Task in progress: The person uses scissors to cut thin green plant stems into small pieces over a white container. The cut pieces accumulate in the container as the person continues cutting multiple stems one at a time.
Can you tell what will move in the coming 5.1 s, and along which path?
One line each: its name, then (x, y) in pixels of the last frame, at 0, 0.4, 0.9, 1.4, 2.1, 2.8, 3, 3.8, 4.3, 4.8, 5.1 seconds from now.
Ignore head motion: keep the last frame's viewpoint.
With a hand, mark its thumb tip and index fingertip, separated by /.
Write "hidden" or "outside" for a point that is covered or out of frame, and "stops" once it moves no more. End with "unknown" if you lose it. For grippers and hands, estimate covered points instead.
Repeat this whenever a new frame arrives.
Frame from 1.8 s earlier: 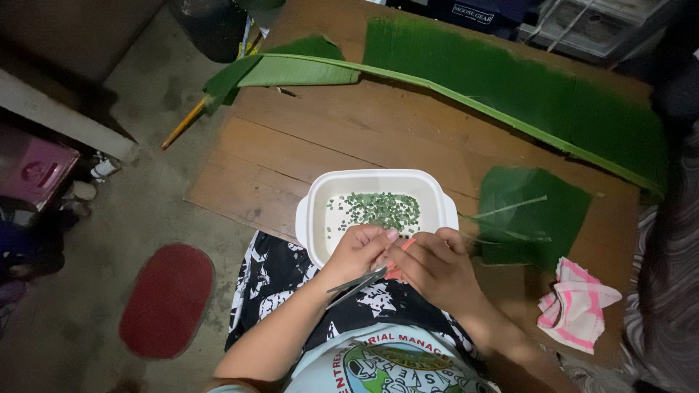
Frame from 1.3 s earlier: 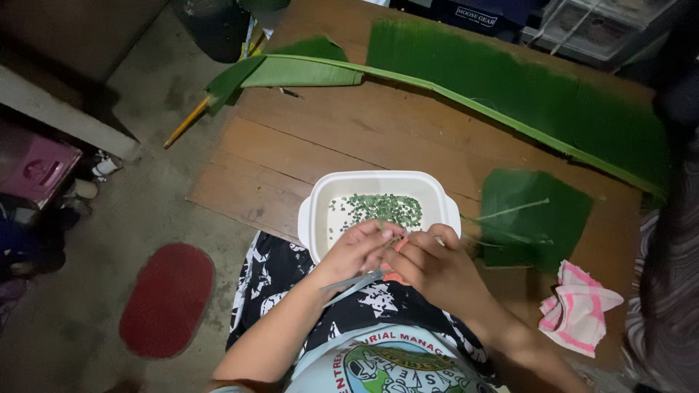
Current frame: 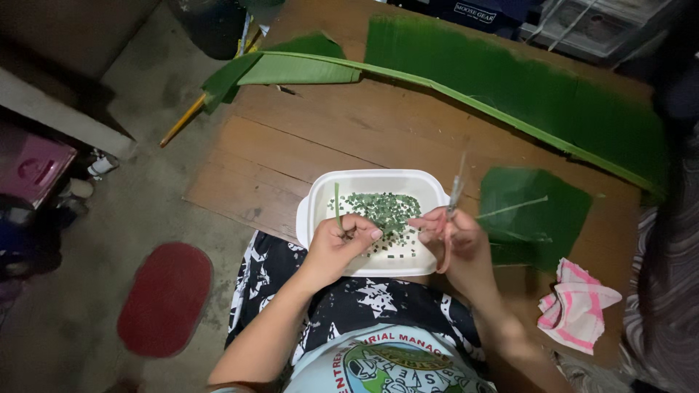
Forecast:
scissors with salmon-pink handles: (451, 211) (438, 216) (434, 235) (413, 267) (416, 265) (413, 267) (411, 266) (410, 269) stops
thin green plant stem: (349, 227) (360, 240) (342, 230) (344, 232) (345, 234) (344, 235) (345, 235) (338, 235) stops
left hand: (375, 236)/(377, 239) (381, 251)/(383, 251) (360, 231)/(360, 229) (360, 227)/(358, 231) (361, 232)/(359, 237) (365, 232)/(361, 239) stops
right hand: (419, 234)/(424, 222) (407, 236)/(415, 228) (411, 256)/(412, 242) (400, 289)/(402, 285) (405, 287)/(405, 286) (403, 293)/(405, 290) (400, 287)/(405, 289) (399, 292)/(402, 292) stops

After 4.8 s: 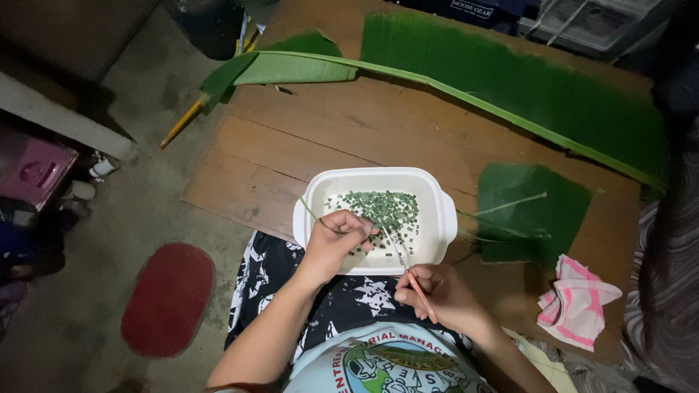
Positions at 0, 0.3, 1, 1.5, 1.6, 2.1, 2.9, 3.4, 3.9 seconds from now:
scissors with salmon-pink handles: (406, 270) (405, 267) (405, 242) (418, 244) (417, 253) (409, 259) (408, 261) stops
thin green plant stem: (333, 231) (333, 231) (355, 255) (340, 245) (336, 236) stops
left hand: (364, 231)/(363, 235) (367, 233)/(364, 236) (382, 264)/(380, 264) (356, 246)/(357, 246) (350, 235)/(348, 239) (355, 231)/(355, 236) (361, 233)/(357, 240) stops
right hand: (395, 293)/(400, 294) (396, 288)/(402, 293) (391, 262)/(392, 268) (405, 273)/(402, 256) (413, 282)/(403, 260) (402, 281)/(395, 276) (401, 284)/(397, 283) stops

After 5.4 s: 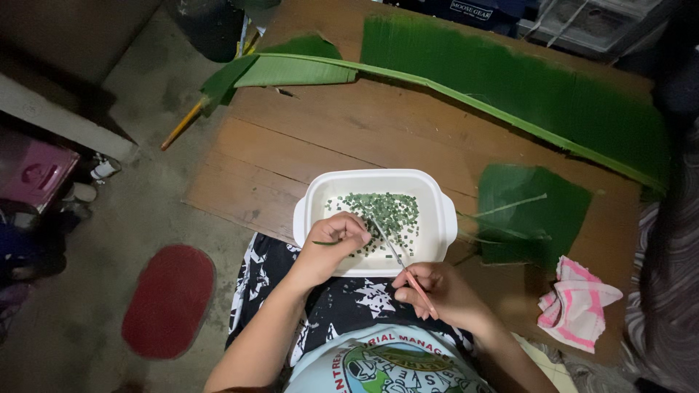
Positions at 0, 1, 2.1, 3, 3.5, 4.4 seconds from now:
scissors with salmon-pink handles: (403, 267) (415, 238) (410, 260) (409, 262) (407, 266) (404, 269)
thin green plant stem: (337, 241) (372, 253) (362, 231) (363, 232) (360, 234) (352, 235)
left hand: (365, 239)/(362, 243) (363, 262)/(360, 263) (360, 234)/(359, 241) (363, 238)/(361, 243) (364, 237)/(362, 244) (368, 238)/(366, 243)
right hand: (396, 293)/(397, 291) (401, 259)/(404, 260) (402, 285)/(400, 280) (400, 286)/(402, 286) (398, 288)/(401, 289) (395, 290)/(400, 296)

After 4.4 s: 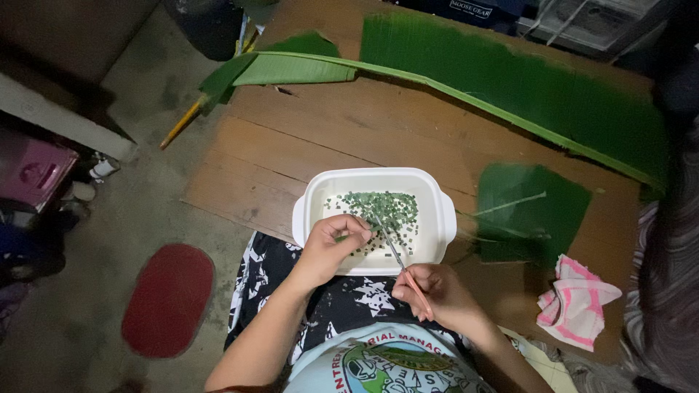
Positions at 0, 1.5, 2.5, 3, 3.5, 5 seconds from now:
scissors with salmon-pink handles: (403, 269) (407, 244) (418, 235) (413, 255) (414, 266) (407, 266)
thin green plant stem: (351, 235) (365, 259) (380, 255) (362, 228) (366, 229) (369, 232)
left hand: (367, 238)/(364, 243) (380, 269)/(378, 268) (358, 263)/(362, 262) (343, 234)/(343, 234) (349, 234)/(348, 236) (361, 239)/(360, 242)
right hand: (393, 290)/(399, 295) (393, 262)/(395, 270) (402, 253)/(408, 262) (412, 280)/(399, 258) (413, 294)/(403, 278) (400, 289)/(401, 285)

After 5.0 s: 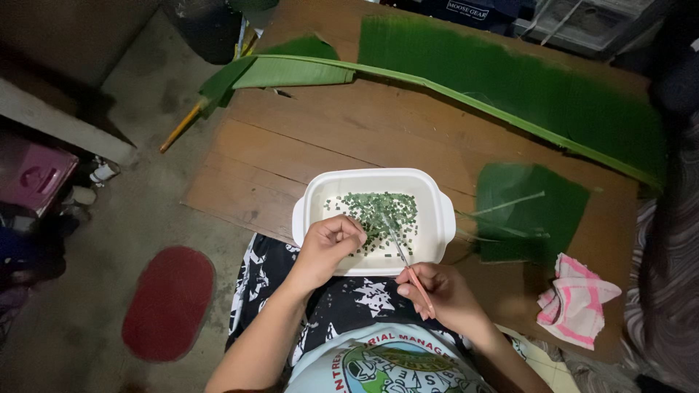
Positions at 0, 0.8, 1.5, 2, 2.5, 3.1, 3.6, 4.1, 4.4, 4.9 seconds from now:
right hand: (400, 289)/(401, 285) (398, 294)/(400, 290) stops

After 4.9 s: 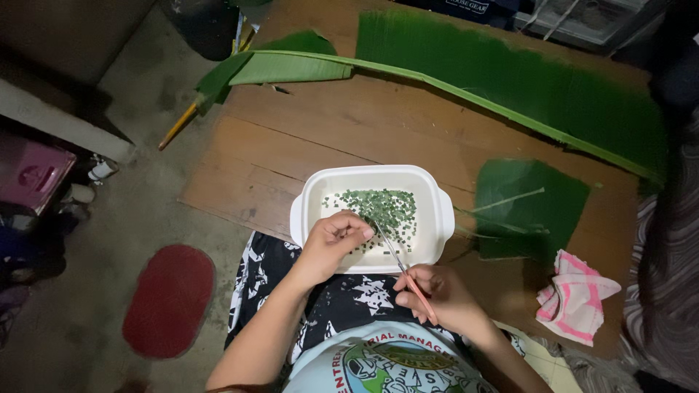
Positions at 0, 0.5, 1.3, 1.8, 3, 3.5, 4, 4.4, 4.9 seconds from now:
scissors with salmon-pink handles: (404, 272) (399, 270) (492, 239) (497, 202) (537, 197) (512, 216) (392, 249) (402, 241) (405, 234)
thin green plant stem: (505, 201) (505, 201) (505, 201) (505, 201) (510, 203) (490, 203) (400, 238) (392, 246) (390, 251)
left hand: (367, 234)/(370, 236) (370, 238)/(371, 240) (370, 237)/(367, 236) (373, 238)/(370, 236) (375, 240)/(372, 235) (392, 242)/(399, 238) (389, 230)/(388, 237) (384, 253)/(378, 253) (382, 257)/(370, 258)
right hand: (397, 298)/(399, 292) (390, 294)/(395, 292) (479, 247)/(485, 240) (497, 210)/(505, 201) (534, 203)/(537, 190) (499, 218)/(500, 203) (402, 259)/(400, 238) (397, 253)/(400, 230) (391, 260)/(397, 249)

